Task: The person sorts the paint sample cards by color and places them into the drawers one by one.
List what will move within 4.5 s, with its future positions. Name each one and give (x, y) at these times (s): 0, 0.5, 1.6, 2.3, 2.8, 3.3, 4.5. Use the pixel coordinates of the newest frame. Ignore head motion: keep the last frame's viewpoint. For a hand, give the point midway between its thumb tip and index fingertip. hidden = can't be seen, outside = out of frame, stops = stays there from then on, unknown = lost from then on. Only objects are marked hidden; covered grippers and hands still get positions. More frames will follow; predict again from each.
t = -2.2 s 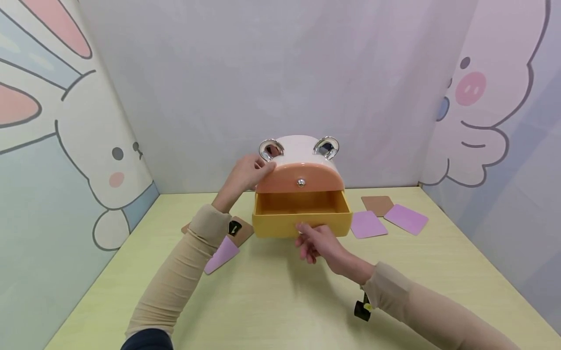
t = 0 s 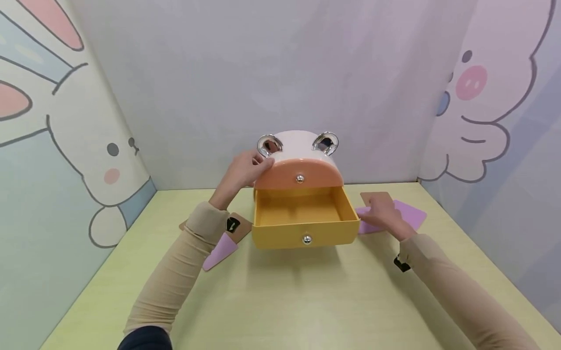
purple paint sample card: (367, 222) (365, 219) (368, 183) (330, 190) (322, 195) (318, 214) (318, 214)
right hand: (364, 211) (364, 228) (370, 188) (333, 196) (323, 195) (361, 172) (405, 213)

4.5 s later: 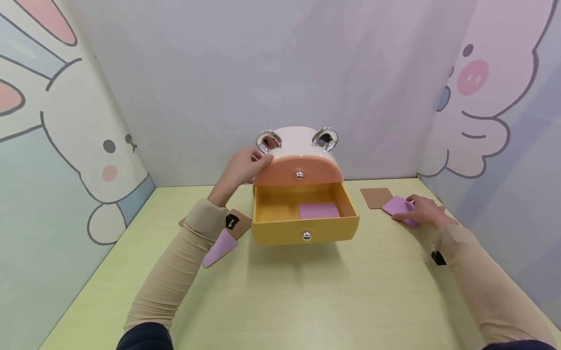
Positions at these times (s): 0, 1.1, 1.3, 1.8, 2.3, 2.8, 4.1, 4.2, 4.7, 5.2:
purple paint sample card: (401, 210) (380, 190) (377, 190) (363, 191) (342, 192) (330, 194) (322, 201) (315, 212) stops
left hand: (268, 160) (268, 160) (268, 161) (267, 160) (268, 160) (268, 160) (267, 161) (267, 161) (250, 166) (224, 232)
right hand: (405, 210) (383, 193) (378, 192) (365, 196) (346, 199) (335, 201) (328, 200) (330, 191) (331, 161) (329, 163)

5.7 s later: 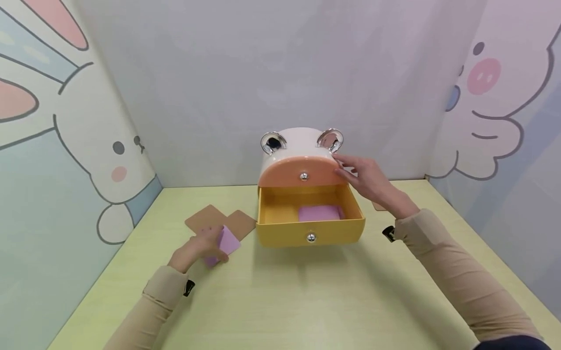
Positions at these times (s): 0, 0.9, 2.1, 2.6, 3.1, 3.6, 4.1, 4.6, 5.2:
purple paint sample card: (221, 244) (222, 241) (248, 194) (263, 194) (285, 197) (287, 198) (287, 205) stops
left hand: (222, 247) (223, 240) (250, 194) (266, 198) (286, 204) (289, 206) (291, 207) (313, 237) (322, 242)

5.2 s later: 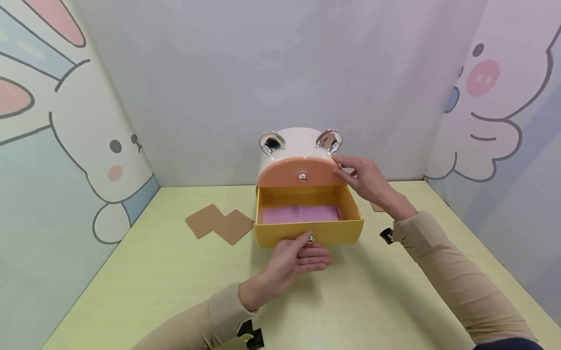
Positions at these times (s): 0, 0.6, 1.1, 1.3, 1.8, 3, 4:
yellow drawer: (309, 222) (306, 217) (304, 212) (303, 208) (302, 203) (302, 198) (302, 198)
left hand: (319, 243) (315, 236) (311, 225) (310, 220) (309, 211) (305, 221) (308, 229)

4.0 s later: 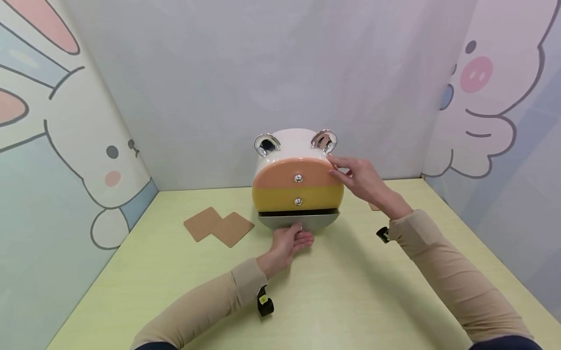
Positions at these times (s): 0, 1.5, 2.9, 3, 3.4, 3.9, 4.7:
gray drawer: (299, 220) (303, 244) stops
left hand: (305, 230) (313, 275) (239, 212) (236, 219) (235, 226) (237, 222) (234, 230)

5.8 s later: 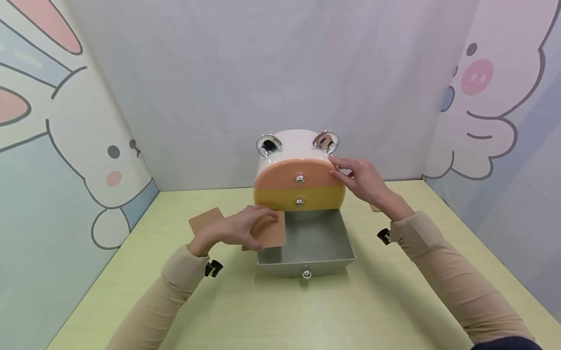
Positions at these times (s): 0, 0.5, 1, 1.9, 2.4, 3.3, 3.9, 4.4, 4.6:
brown paint sample card: (265, 230) (281, 231) (288, 235) (294, 241) (296, 247) stops
brown paint sample card: (205, 221) (205, 221) (205, 221) (205, 221) (205, 221) (210, 221) (214, 223) (219, 227) (220, 227)
left hand: (269, 237) (286, 238) (295, 242) (299, 246) (264, 233) (212, 221) (214, 223) (221, 226) (223, 227)

